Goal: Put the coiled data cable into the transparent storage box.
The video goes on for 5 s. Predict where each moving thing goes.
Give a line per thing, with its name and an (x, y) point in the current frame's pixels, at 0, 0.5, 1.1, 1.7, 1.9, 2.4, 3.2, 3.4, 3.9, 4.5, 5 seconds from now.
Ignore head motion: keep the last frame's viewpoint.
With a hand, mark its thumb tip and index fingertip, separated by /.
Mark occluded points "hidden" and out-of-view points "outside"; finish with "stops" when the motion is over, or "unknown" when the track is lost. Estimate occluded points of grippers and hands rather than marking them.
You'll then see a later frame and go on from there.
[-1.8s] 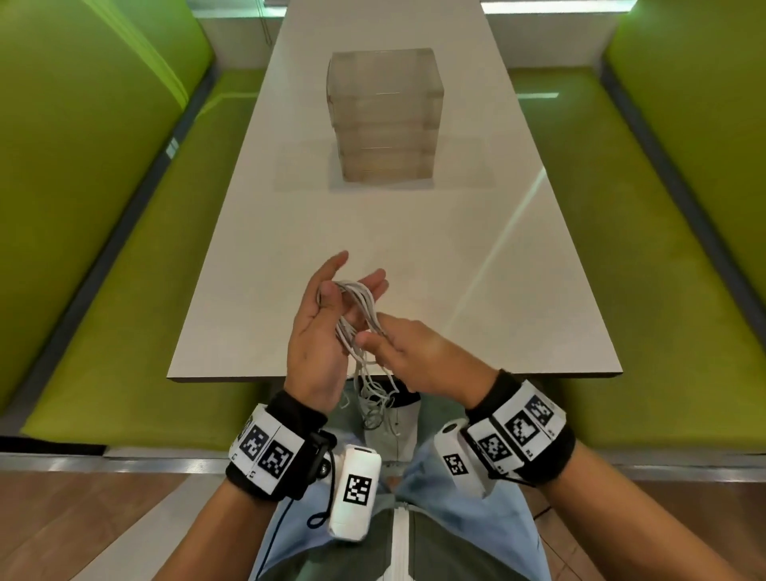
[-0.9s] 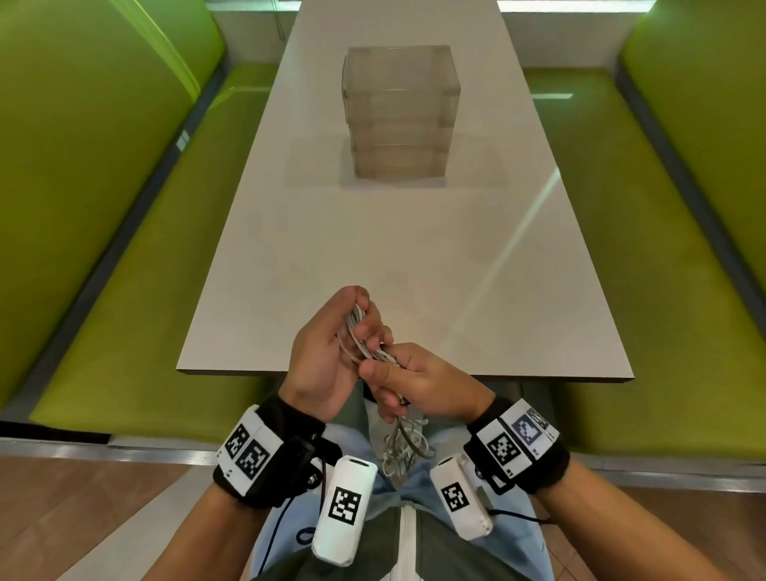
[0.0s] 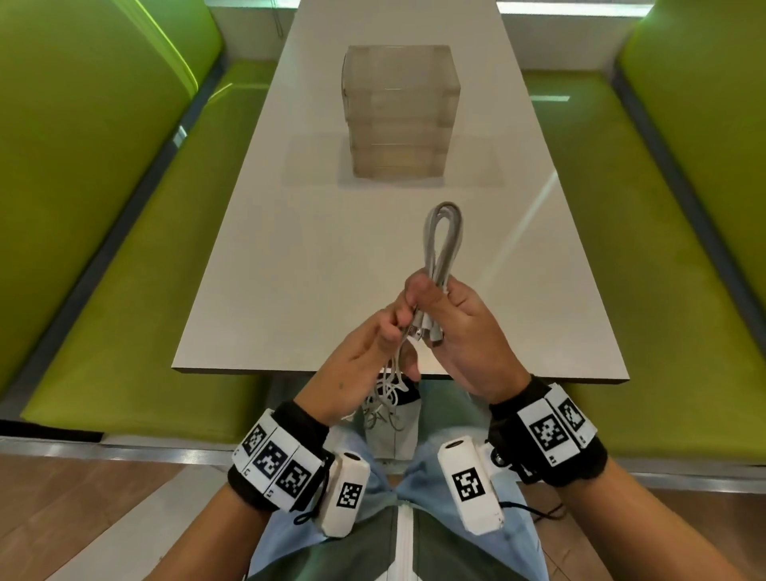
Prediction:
white data cable bundle: (437, 270) (457, 250) (414, 307) (401, 358) (400, 360) (422, 374) (430, 287) (440, 256) (386, 312) (383, 333) (387, 347)
left hand: (396, 318)/(421, 317) (424, 339)/(423, 381) (400, 324)/(410, 373) (430, 356)/(410, 386) (431, 347)/(420, 387) (429, 371)/(429, 405) (392, 315)/(446, 363) (426, 324)/(419, 345) (349, 282)/(390, 274) (386, 294)/(390, 305) (397, 291)/(399, 316)
right hand: (416, 275)/(406, 310) (450, 250)/(433, 284) (427, 325)/(440, 344) (420, 359)/(416, 362) (424, 355)/(424, 354) (420, 393)/(429, 384) (446, 301)/(465, 308) (452, 272)/(472, 286) (388, 326)/(404, 327) (371, 358)/(377, 360) (382, 362)/(370, 383)

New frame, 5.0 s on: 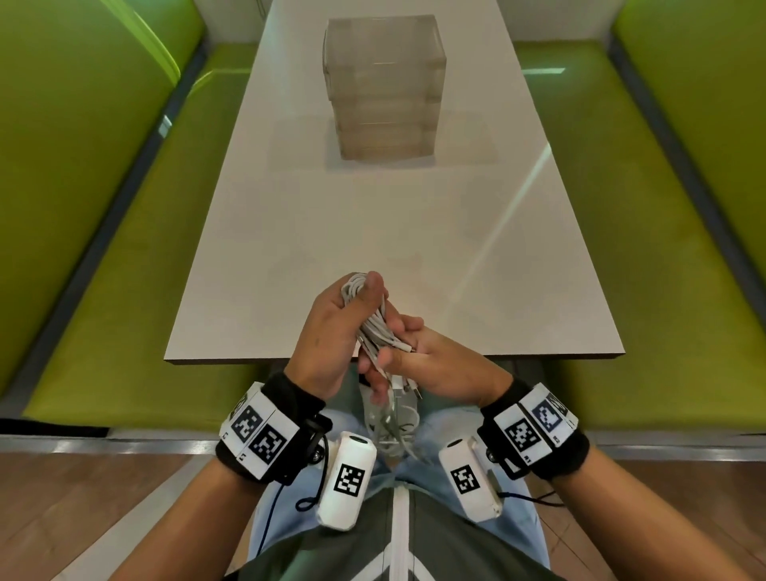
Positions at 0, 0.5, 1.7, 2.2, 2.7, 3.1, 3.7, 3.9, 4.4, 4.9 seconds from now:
white data cable bundle: (375, 329) (388, 342) (411, 306) (402, 378) (417, 363) (414, 356) (434, 265) (434, 255) (438, 225) (379, 290)
left hand: (381, 272)/(387, 298) (402, 292)/(400, 308) (394, 319)/(402, 355) (416, 328)/(433, 393) (429, 386)/(419, 400) (425, 372)/(424, 394) (367, 293)/(380, 344) (388, 314)/(406, 341) (363, 275)/(387, 295) (338, 273)/(367, 264)
right hand: (369, 344)/(360, 366) (369, 364)/(363, 383) (421, 333)/(427, 338) (433, 353)/(417, 353) (423, 397)/(419, 391) (416, 383)/(408, 382) (431, 295)/(447, 306) (430, 287)/(450, 301) (424, 255)/(430, 270) (365, 325)/(369, 310)

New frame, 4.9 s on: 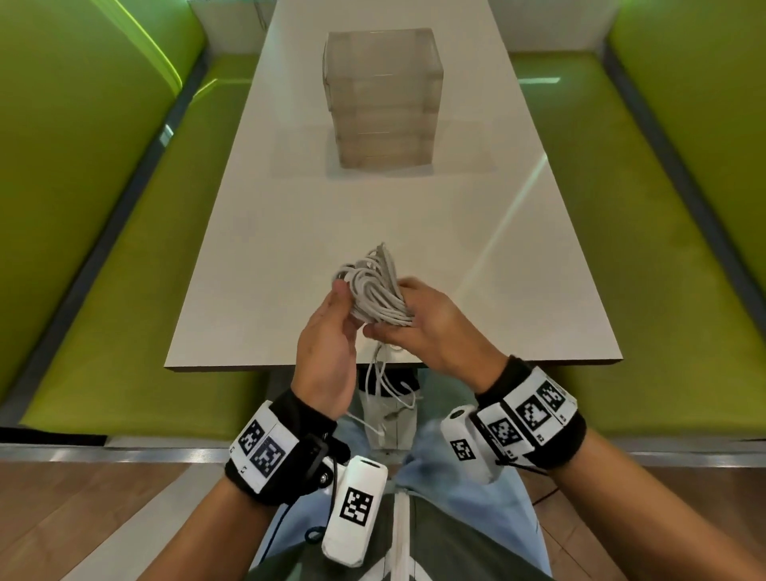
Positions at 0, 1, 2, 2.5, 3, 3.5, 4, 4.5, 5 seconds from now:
white data cable bundle: (378, 297) (369, 342) (463, 235) (425, 263) (411, 316) (405, 371) (411, 364) (434, 274) (381, 306)
left hand: (338, 280)/(367, 272) (381, 292)/(374, 319) (408, 318)/(414, 357) (403, 323)/(398, 362) (410, 337)/(415, 354) (436, 383)/(420, 401) (424, 349)/(428, 383) (382, 317)/(394, 347) (341, 285)/(362, 276)
right hand: (365, 332)/(369, 317) (348, 368)/(362, 390) (429, 238)/(435, 264) (411, 304)/(407, 304) (425, 355)/(431, 345) (425, 371)/(429, 365) (420, 372)/(431, 361) (431, 296)/(447, 294) (363, 349)/(380, 321)

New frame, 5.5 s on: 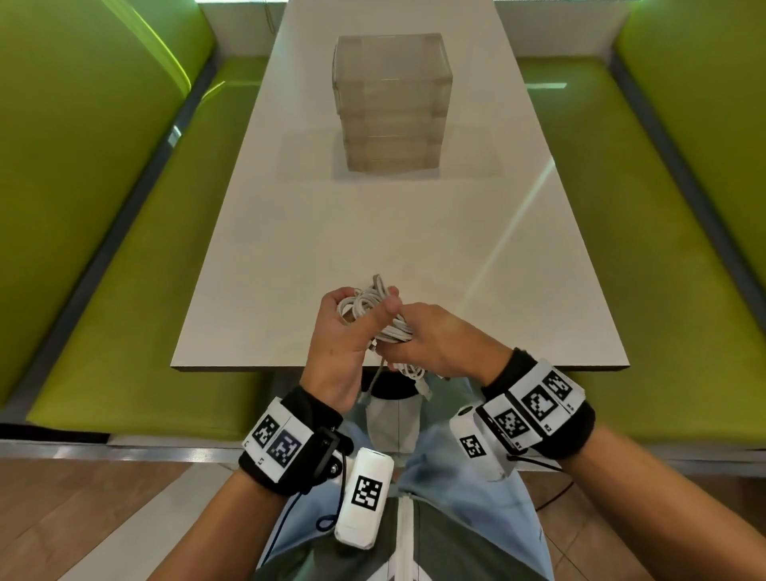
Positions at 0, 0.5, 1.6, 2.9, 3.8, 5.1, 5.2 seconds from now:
white data cable bundle: (382, 321) (380, 332) (413, 308) (371, 341) (277, 351) (346, 307) (342, 298)
transparent storage box with drawers: (391, 102) (391, 102) (391, 102) (391, 102) (391, 102) (401, 208) (402, 209)
left hand: (398, 298)/(367, 292) (380, 301)/(373, 291) (379, 328)/(370, 305) (379, 298)/(372, 307) (304, 325)/(287, 313) (370, 303)/(370, 215) (365, 295)/(365, 208)
right hand: (375, 349)/(381, 340) (364, 357)/(368, 363) (404, 330)/(400, 330) (363, 362)/(343, 352) (410, 129)/(408, 76) (453, 243)/(441, 186) (453, 243)/(441, 187)

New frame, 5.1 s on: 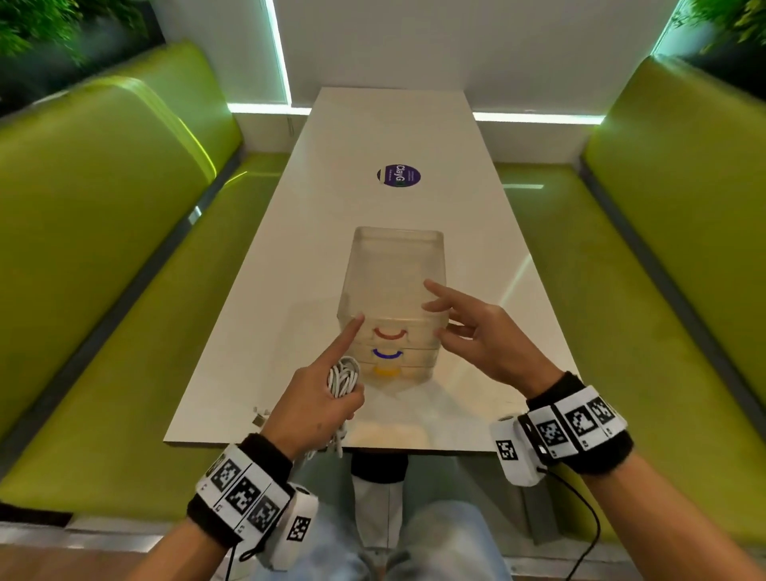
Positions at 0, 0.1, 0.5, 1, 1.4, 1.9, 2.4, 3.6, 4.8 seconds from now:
white data cable bundle: (340, 389) (337, 382) (334, 383) (336, 379) (336, 381) (329, 397) (380, 387) (385, 388) (376, 417)
transparent storage box with drawers: (394, 300) (394, 301) (393, 303) (393, 303) (393, 303) (393, 303) (393, 303) (383, 297) (374, 304)
clear drawer with yellow handle: (387, 369) (387, 369) (387, 369) (385, 404) (382, 424) (386, 439) stops
left hand: (362, 386)/(365, 309) (358, 379)/(361, 303) (354, 381)/(365, 306) (353, 384)/(361, 305) (352, 383)/(362, 306) (354, 364)/(347, 307) (351, 349)/(347, 298) (344, 338)/(358, 317) (342, 342)/(348, 315)
right hand: (439, 332)/(428, 283) (439, 332)/(428, 284) (403, 415)/(385, 385) (395, 438)/(387, 418) (395, 452)/(390, 449) (334, 448)/(341, 371) (374, 415)/(371, 406) (378, 399)/(408, 366) (369, 486)/(376, 407)

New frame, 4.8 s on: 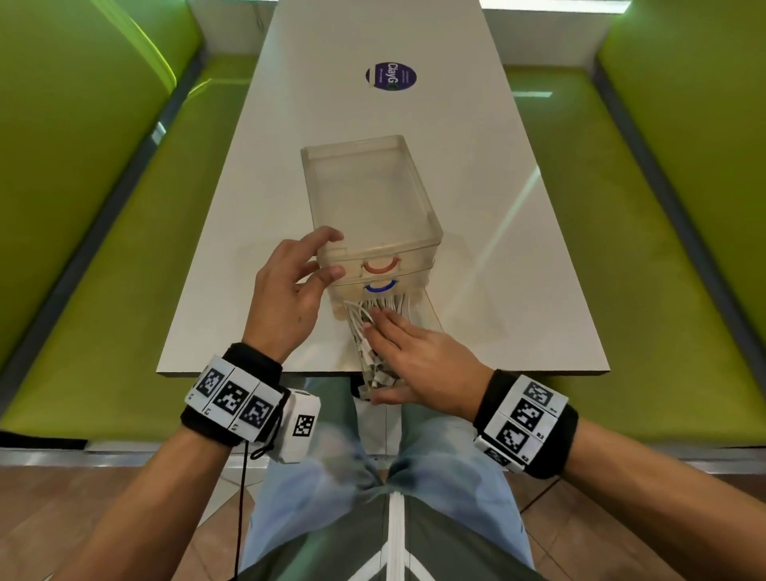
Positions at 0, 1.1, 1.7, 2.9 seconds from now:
white data cable bundle: (376, 341) (367, 346) (356, 335) hidden
clear drawer with yellow handle: (397, 350) (382, 350) (378, 337) (377, 315)
right hand: (371, 407)/(376, 332) (364, 399)/(375, 330) (372, 362)/(364, 326) (380, 344)/(353, 341)

